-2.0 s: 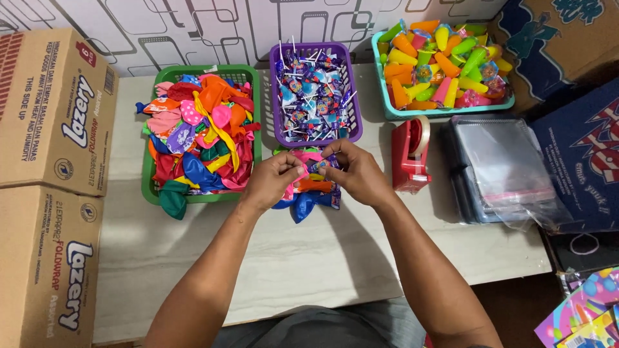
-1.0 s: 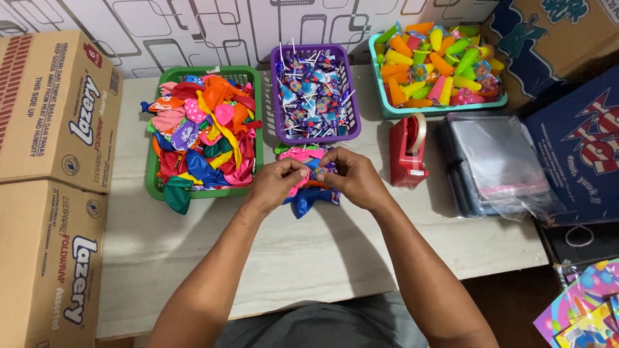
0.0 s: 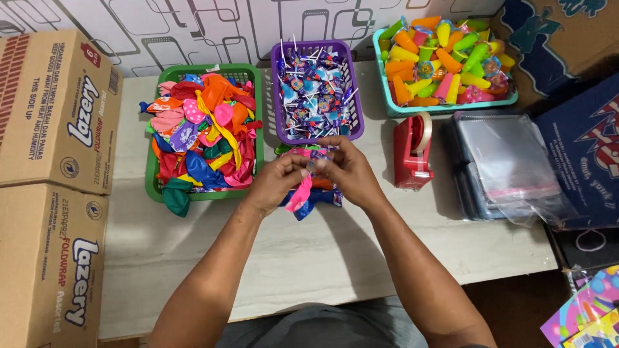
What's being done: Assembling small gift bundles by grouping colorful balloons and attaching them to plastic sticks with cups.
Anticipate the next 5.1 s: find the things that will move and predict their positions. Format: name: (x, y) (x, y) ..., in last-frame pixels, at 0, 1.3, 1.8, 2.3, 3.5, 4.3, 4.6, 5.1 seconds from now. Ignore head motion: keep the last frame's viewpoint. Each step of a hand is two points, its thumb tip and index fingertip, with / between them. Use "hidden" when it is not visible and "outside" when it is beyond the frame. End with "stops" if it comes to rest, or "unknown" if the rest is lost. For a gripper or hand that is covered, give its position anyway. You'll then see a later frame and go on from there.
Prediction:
pink balloon: (301, 193) (308, 195) (316, 196) (309, 192) (306, 200) (303, 176) stops
left hand: (307, 171)/(311, 159) (305, 168)/(305, 143) (308, 166)/(312, 151) (308, 162)/(312, 151) (306, 174)/(309, 171) (306, 182)/(308, 174) (303, 180)/(307, 178) (306, 173)/(311, 180)
right hand: (317, 164)/(319, 142) (314, 173)/(315, 173) (326, 163)/(323, 164) (319, 162)/(316, 142) (319, 165)/(321, 155) (320, 167)/(319, 159) (318, 173)/(320, 161) (316, 169)/(318, 168)

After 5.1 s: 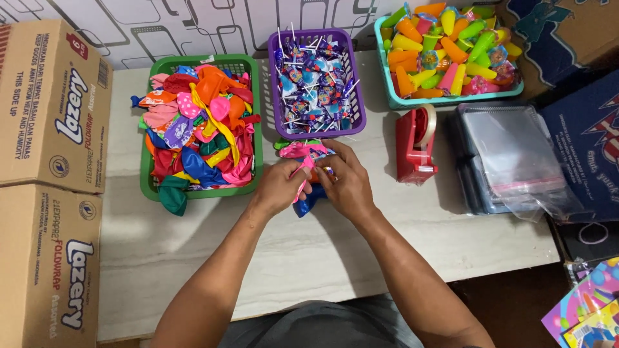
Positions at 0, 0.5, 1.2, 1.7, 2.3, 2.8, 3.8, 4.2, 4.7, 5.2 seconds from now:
pink balloon: (305, 170) (306, 169) (322, 169) (322, 187) (302, 193) stops
purple printed balloon: (179, 131) (179, 131) (179, 131) (179, 131) (179, 131) (179, 131) (179, 131) (205, 138) (245, 147) (289, 171)
wrapped lollipop: (320, 153) (324, 155) (338, 164) (337, 189) stops
wrapped lollipop: hidden hidden hidden hidden hidden (320, 114) (296, 154) (287, 151) (305, 146) (313, 160)
left hand: (307, 169)/(312, 177) (303, 170)/(310, 178) (315, 175)/(307, 179) (311, 188)/(312, 187) (301, 129)/(300, 124) (301, 124)/(300, 116) (222, 137)/(220, 134) (186, 129)/(178, 129) (244, 145)/(243, 142) (283, 164)/(289, 164)
right hand: (318, 166)/(319, 165) (326, 162)/(328, 161) (333, 166)/(332, 155) (332, 185)/(336, 175) (329, 116)/(326, 110) (322, 114)/(319, 109) (301, 158)/(295, 146) (290, 156)/(286, 144) (309, 141)/(305, 133) (319, 161)/(314, 154)

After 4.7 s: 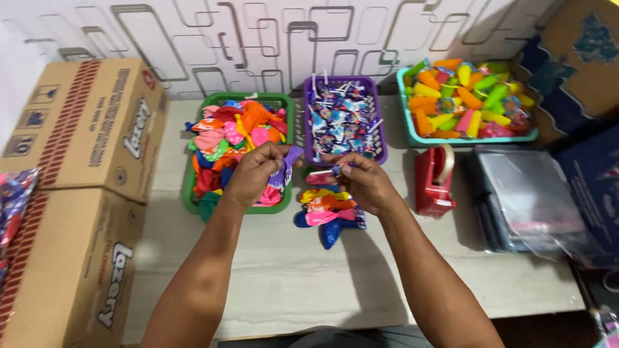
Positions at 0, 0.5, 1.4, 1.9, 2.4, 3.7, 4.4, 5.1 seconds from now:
purple printed balloon: (283, 169) (320, 193) (325, 186) (335, 189) hidden (333, 214) (339, 218) (340, 213)
wrapped lollipop: (336, 171) (341, 185) (361, 179) (350, 187) (346, 189) (350, 188) (346, 191) (341, 180)
left hand: (282, 167)/(282, 164) (314, 186)/(320, 186) (328, 188)/(330, 188) (336, 190)/(338, 189) (341, 190)/(343, 187) (338, 190)/(343, 189) (337, 200)/(341, 187) (336, 188)/(332, 180)
right hand: (340, 167)/(336, 160) (346, 186)/(341, 180) (371, 180)/(368, 175) (350, 189)/(347, 181) (344, 192)/(345, 183) (349, 195)/(353, 181) (346, 197)/(348, 184) (347, 191)/(349, 190)

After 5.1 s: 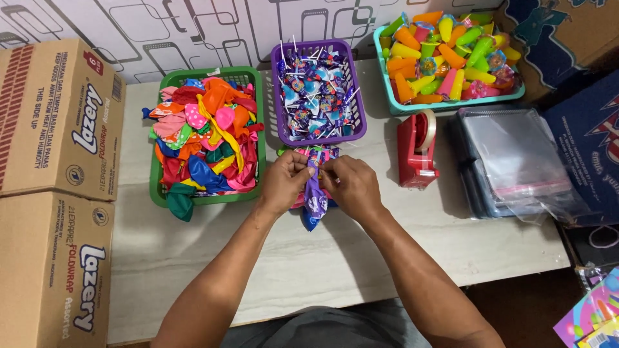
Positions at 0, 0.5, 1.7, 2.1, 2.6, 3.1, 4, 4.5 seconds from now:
purple printed balloon: (314, 195) (308, 184) (324, 183) (318, 183) (306, 184) stops
pink polka-dot balloon: (195, 117) (195, 117) (195, 117) (195, 117) (195, 117) (187, 104) (301, 147) (312, 176)
wrapped lollipop: (315, 159) (323, 163) (341, 180) (336, 180) hidden hidden (339, 184) (339, 184)
left hand: (311, 169)/(307, 160) (312, 175)/(313, 164) (308, 185)/(308, 186) (310, 192)/(306, 184) (205, 136)/(201, 128) (180, 106)/(184, 102) (295, 158)/(287, 147) (317, 168)/(317, 162)
right hand: (321, 171)/(324, 170) (333, 170)/(334, 166) (340, 181)/(342, 177) (335, 177)/(339, 170) (299, 165)/(298, 163) (296, 147)/(293, 148) (322, 152)/(321, 146) (321, 159)/(319, 151)

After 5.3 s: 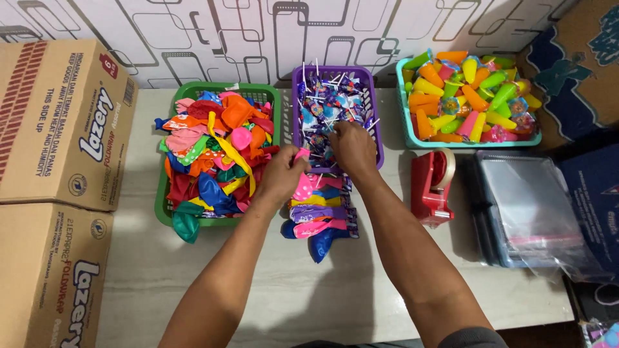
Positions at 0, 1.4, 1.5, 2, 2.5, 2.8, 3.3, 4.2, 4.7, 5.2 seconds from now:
pink polka-dot balloon: (305, 184) (336, 209) (331, 208) (320, 214) (324, 216) (324, 216) (317, 220) (333, 221) (337, 225) (335, 220)
wrapped lollipop: hidden (349, 184) (351, 181) (370, 171) (348, 188) (346, 192) (342, 194) (347, 190) (345, 196) (340, 190)
left hand: (306, 160)/(309, 161) (343, 203)/(347, 200) (339, 202)/(342, 197) (330, 200)/(333, 198) (335, 200)/(338, 197) (337, 199)/(339, 196) (338, 205)/(333, 187) (334, 196)/(341, 193) (333, 197)/(337, 193) (331, 194)/(337, 177)
right hand: (331, 135)/(335, 130) (349, 182)/(348, 183) (354, 180)/(353, 179) (377, 170)/(381, 164) (352, 188)/(355, 182) (349, 195)/(351, 189) (350, 194)/(344, 192) (347, 197)/(351, 176) (345, 204)/(344, 187) (352, 198)/(355, 179)

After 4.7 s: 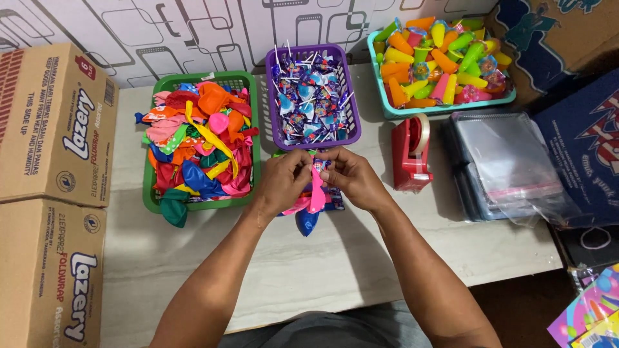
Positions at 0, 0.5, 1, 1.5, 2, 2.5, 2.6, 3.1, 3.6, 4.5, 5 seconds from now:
wrapped lollipop: (320, 165) (314, 160) (313, 159) (313, 163) (310, 172) (313, 170) (317, 168) (320, 165) (320, 166) (336, 194) (335, 201)
left hand: (308, 167)/(312, 163) (307, 165)/(312, 148) (305, 164)/(309, 142) (306, 171)/(311, 149) (307, 183)/(316, 163) (312, 175)/(321, 158) (314, 175)/(318, 156) (311, 173)/(314, 168) (308, 175)/(308, 170) (297, 199)/(300, 197) (304, 216)/(302, 198)
right hand: (321, 174)/(320, 158) (326, 166)/(327, 147) (320, 170)/(322, 168) (319, 177)/(319, 175) (322, 180)/(322, 177) (326, 169)/(322, 156) (321, 169)/(318, 155) (324, 165)/(327, 160) (320, 168)/(323, 164) (331, 194)/(331, 187) (349, 183)/(348, 183)

